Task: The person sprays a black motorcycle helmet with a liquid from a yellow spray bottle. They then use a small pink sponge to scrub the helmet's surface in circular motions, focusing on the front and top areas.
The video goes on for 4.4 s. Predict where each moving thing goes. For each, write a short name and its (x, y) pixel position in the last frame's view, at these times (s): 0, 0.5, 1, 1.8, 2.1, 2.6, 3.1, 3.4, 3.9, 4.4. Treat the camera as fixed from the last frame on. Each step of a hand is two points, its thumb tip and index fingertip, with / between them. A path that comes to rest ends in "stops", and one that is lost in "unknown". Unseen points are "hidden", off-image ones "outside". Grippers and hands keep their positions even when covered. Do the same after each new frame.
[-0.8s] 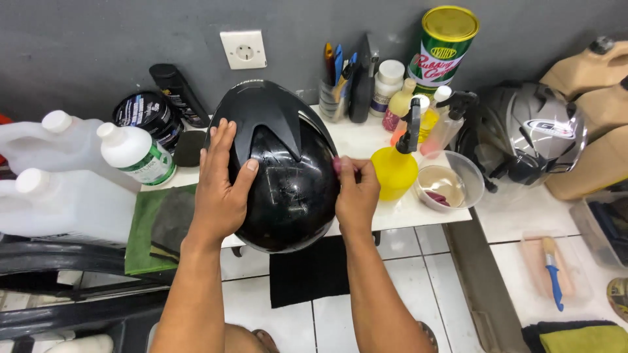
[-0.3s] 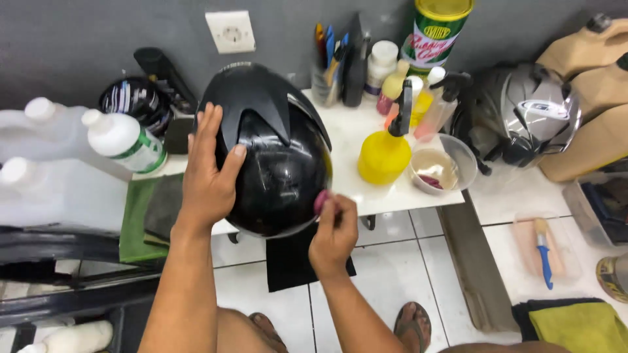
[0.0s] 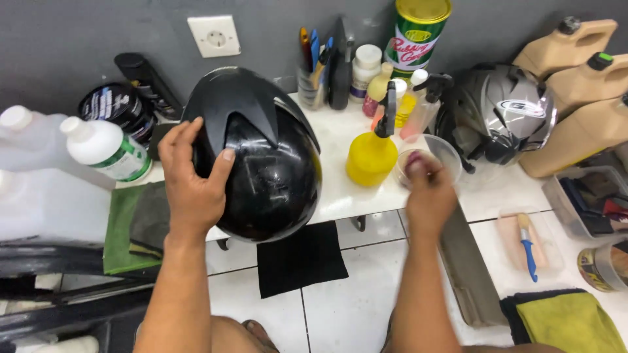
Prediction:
black motorcycle helmet: (252, 155) (260, 152) (264, 148) (258, 144) (261, 145) (261, 145) (258, 146) (260, 147) (258, 145) (258, 150)
small pink sponge: (415, 162) (419, 168) (443, 156) (267, 177) (252, 211) (321, 174) (313, 206) (322, 183) (267, 190) (306, 171)
left hand: (230, 151)/(200, 122) (217, 137)/(207, 109) (224, 136)/(204, 119) (248, 145)/(205, 122) (250, 148)/(206, 122) (247, 147)/(204, 122) (241, 149)/(202, 122) (246, 150)/(203, 124) (245, 148)/(205, 122) (255, 158)/(215, 135)
right hand: (418, 165)/(421, 158) (431, 164)/(423, 167) (448, 153)/(449, 148) (275, 178)/(272, 182) (258, 211)/(253, 215) (329, 176)/(325, 174) (318, 213)/(313, 209) (330, 185)/(328, 180) (268, 191)/(275, 209) (316, 165)/(316, 171)

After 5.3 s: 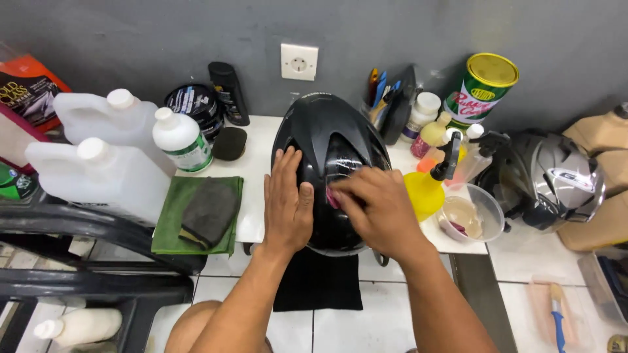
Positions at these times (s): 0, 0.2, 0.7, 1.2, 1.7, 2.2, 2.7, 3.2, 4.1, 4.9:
black motorcycle helmet: (330, 167) (329, 168) (332, 174) (327, 173) (307, 173) (307, 172) (308, 172) (310, 167) (313, 168) (324, 170)
small pink sponge: (333, 197) (332, 186) (349, 224) (370, 195) (337, 202) (354, 176) (354, 203) (358, 205) (374, 182) (368, 199)
left hand: (307, 181)/(300, 152) (302, 178)/(300, 150) (290, 154)/(264, 149) (293, 161)/(278, 171) (307, 200)/(286, 204) (307, 200)/(286, 203) (308, 200)/(286, 201) (310, 198)/(289, 204) (305, 197)/(268, 191) (308, 182)/(297, 142)
right hand: (336, 196)/(331, 193) (337, 185)/(339, 188) (353, 222)/(355, 227) (373, 191)/(372, 198) (339, 201)/(341, 207) (357, 176)/(358, 173) (359, 204)/(357, 207) (364, 203)/(361, 209) (381, 182)/(380, 186) (373, 199)/(372, 205)

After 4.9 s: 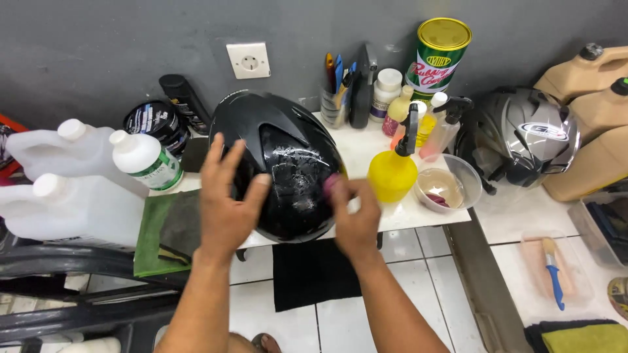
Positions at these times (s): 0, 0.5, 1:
small pink sponge: (333, 185) (335, 220) (401, 197)
left hand: (264, 179)/(244, 141) (303, 190)/(269, 152) (300, 191)/(266, 149)
right hand: (337, 185)/(338, 191) (343, 222)/(338, 222) (399, 191)/(399, 193)

